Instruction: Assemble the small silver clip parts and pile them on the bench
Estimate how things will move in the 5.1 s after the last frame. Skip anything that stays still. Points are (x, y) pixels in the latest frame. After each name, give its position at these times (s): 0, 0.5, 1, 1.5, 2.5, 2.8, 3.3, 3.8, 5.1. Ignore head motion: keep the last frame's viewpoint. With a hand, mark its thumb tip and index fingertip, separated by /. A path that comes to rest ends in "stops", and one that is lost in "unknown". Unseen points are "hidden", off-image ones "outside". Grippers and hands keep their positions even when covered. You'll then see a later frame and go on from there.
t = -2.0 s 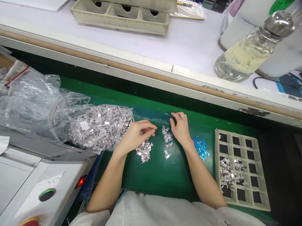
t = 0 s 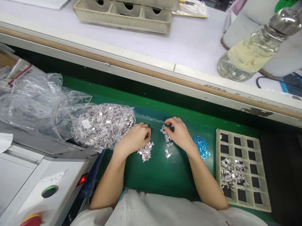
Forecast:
small silver clip part: hidden (156, 129) (160, 124) (161, 125) hidden hidden hidden hidden hidden
small silver clip part: hidden hidden hidden hidden hidden (157, 134) (159, 124) (159, 127) hidden
left hand: (149, 137)/(149, 140) (157, 129)/(159, 129) (161, 127)/(160, 127) (161, 128)/(161, 128) (154, 139)/(152, 142) (158, 135)/(157, 137) (159, 128)/(157, 128) (159, 130)/(159, 130) (145, 138)/(146, 142)
right hand: (167, 126)/(165, 124) (172, 118)/(169, 114) (168, 121)/(165, 122) (164, 124)/(161, 125) (171, 118)/(169, 115) (172, 117)/(169, 115) (164, 123)/(162, 124) (162, 125)/(160, 126) (170, 117)/(167, 115)

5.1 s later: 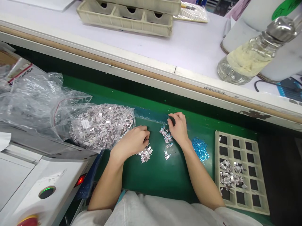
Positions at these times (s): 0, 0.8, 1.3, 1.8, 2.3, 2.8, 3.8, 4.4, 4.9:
small silver clip part: hidden (152, 132) (155, 128) (156, 131) (160, 131) (160, 131) hidden hidden hidden
left hand: (145, 139)/(145, 143) (152, 132)/(153, 134) (155, 130)/(153, 131) (156, 133)/(155, 133) (149, 137)/(149, 140) (153, 130)/(155, 132) (157, 127)/(156, 127) (160, 126)/(158, 127) (160, 127)/(159, 128)
right hand: (170, 119)/(167, 116) (170, 119)/(167, 120) (159, 127)/(157, 129) (158, 130)/(155, 126) (162, 130)/(162, 129) (162, 130)/(160, 129) (170, 118)/(166, 115) (161, 122)/(159, 123) (162, 123)/(159, 121)

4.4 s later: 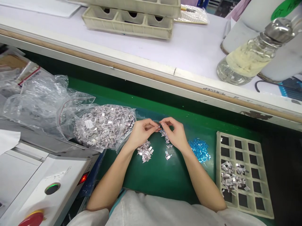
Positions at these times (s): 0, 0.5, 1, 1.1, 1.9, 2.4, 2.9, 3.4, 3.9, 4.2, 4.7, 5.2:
small silver clip part: hidden hidden hidden hidden (152, 125) (155, 123) (160, 121) (161, 122) (160, 124) (161, 130) hidden hidden
left hand: (161, 127)/(159, 127) (161, 127)/(160, 128) (145, 134)/(145, 134) (144, 134)/(144, 135) (152, 126)/(153, 128) (153, 122)/(156, 119) (161, 123)/(158, 124) (161, 124)/(159, 126) (159, 126)/(159, 122) (147, 134)/(146, 134) (143, 135)/(145, 137) (151, 132)/(149, 134)
right hand: (162, 123)/(160, 124) (162, 123)/(159, 122) (164, 130)/(161, 127) (164, 130)/(162, 127) (169, 118)/(166, 117) (161, 123)/(160, 123) (164, 121)/(163, 121) (163, 122)/(162, 122) (163, 125)/(162, 120) (164, 130)/(162, 128) (169, 118)/(166, 114) (169, 118)/(166, 118)

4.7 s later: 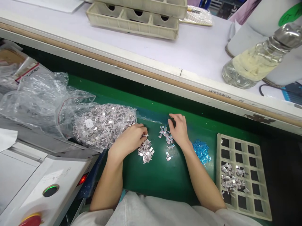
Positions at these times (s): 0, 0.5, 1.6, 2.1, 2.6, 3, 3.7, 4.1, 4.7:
small silver clip part: hidden (152, 132) (160, 127) (161, 128) hidden hidden hidden hidden hidden
small silver clip part: hidden hidden hidden hidden hidden (154, 130) (159, 127) (160, 126) (162, 127)
left hand: (143, 136)/(146, 138) (152, 133)/(151, 135) (161, 128)/(159, 128) (148, 132)/(147, 130) (145, 132)/(145, 136) (156, 130)/(154, 131) (160, 128)/(157, 127) (161, 129)/(159, 128) (154, 132)/(153, 129)
right hand: (170, 119)/(167, 115) (171, 119)/(167, 119) (163, 125)/(161, 125) (164, 130)/(161, 128) (169, 122)/(166, 116) (172, 120)/(169, 115) (167, 121)/(165, 121) (163, 125)/(161, 125) (164, 128)/(162, 125)

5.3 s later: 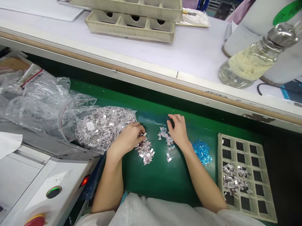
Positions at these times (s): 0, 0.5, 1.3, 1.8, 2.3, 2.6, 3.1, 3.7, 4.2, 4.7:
small silver clip part: hidden hidden hidden hidden hidden hidden hidden (153, 129) (157, 125) (160, 125)
left hand: (143, 135)/(145, 136) (146, 134)/(148, 136) (149, 129)/(152, 132) (154, 130)/(156, 131) (155, 131)/(157, 133) (155, 131)/(157, 133) (148, 137)/(147, 138) (153, 129)/(156, 130) (157, 126)/(156, 125) (160, 126)/(155, 127)
right hand: (169, 120)/(166, 116) (169, 120)/(167, 116) (173, 119)/(170, 120) (163, 126)/(160, 126) (162, 127)/(159, 128) (161, 129)/(158, 126) (164, 129)/(162, 128) (170, 119)/(166, 119) (166, 122)/(163, 121) (164, 123)/(161, 123)

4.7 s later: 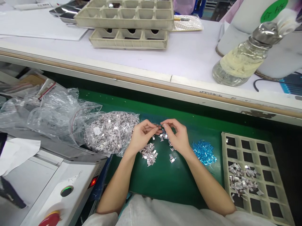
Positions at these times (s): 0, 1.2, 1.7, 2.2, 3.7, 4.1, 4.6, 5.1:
left hand: (160, 127)/(156, 129) (160, 132)/(156, 127) (160, 133)/(157, 129) (152, 136)/(153, 137) (160, 128)/(158, 127) (161, 129)/(160, 129) (146, 138)/(147, 136) (149, 136)/(151, 137)
right hand: (164, 124)/(162, 124) (161, 129)/(157, 130) (161, 131)/(156, 127) (164, 133)/(161, 133) (163, 124)/(161, 125) (163, 125)/(160, 124) (164, 131)/(161, 131) (169, 121)/(166, 115)

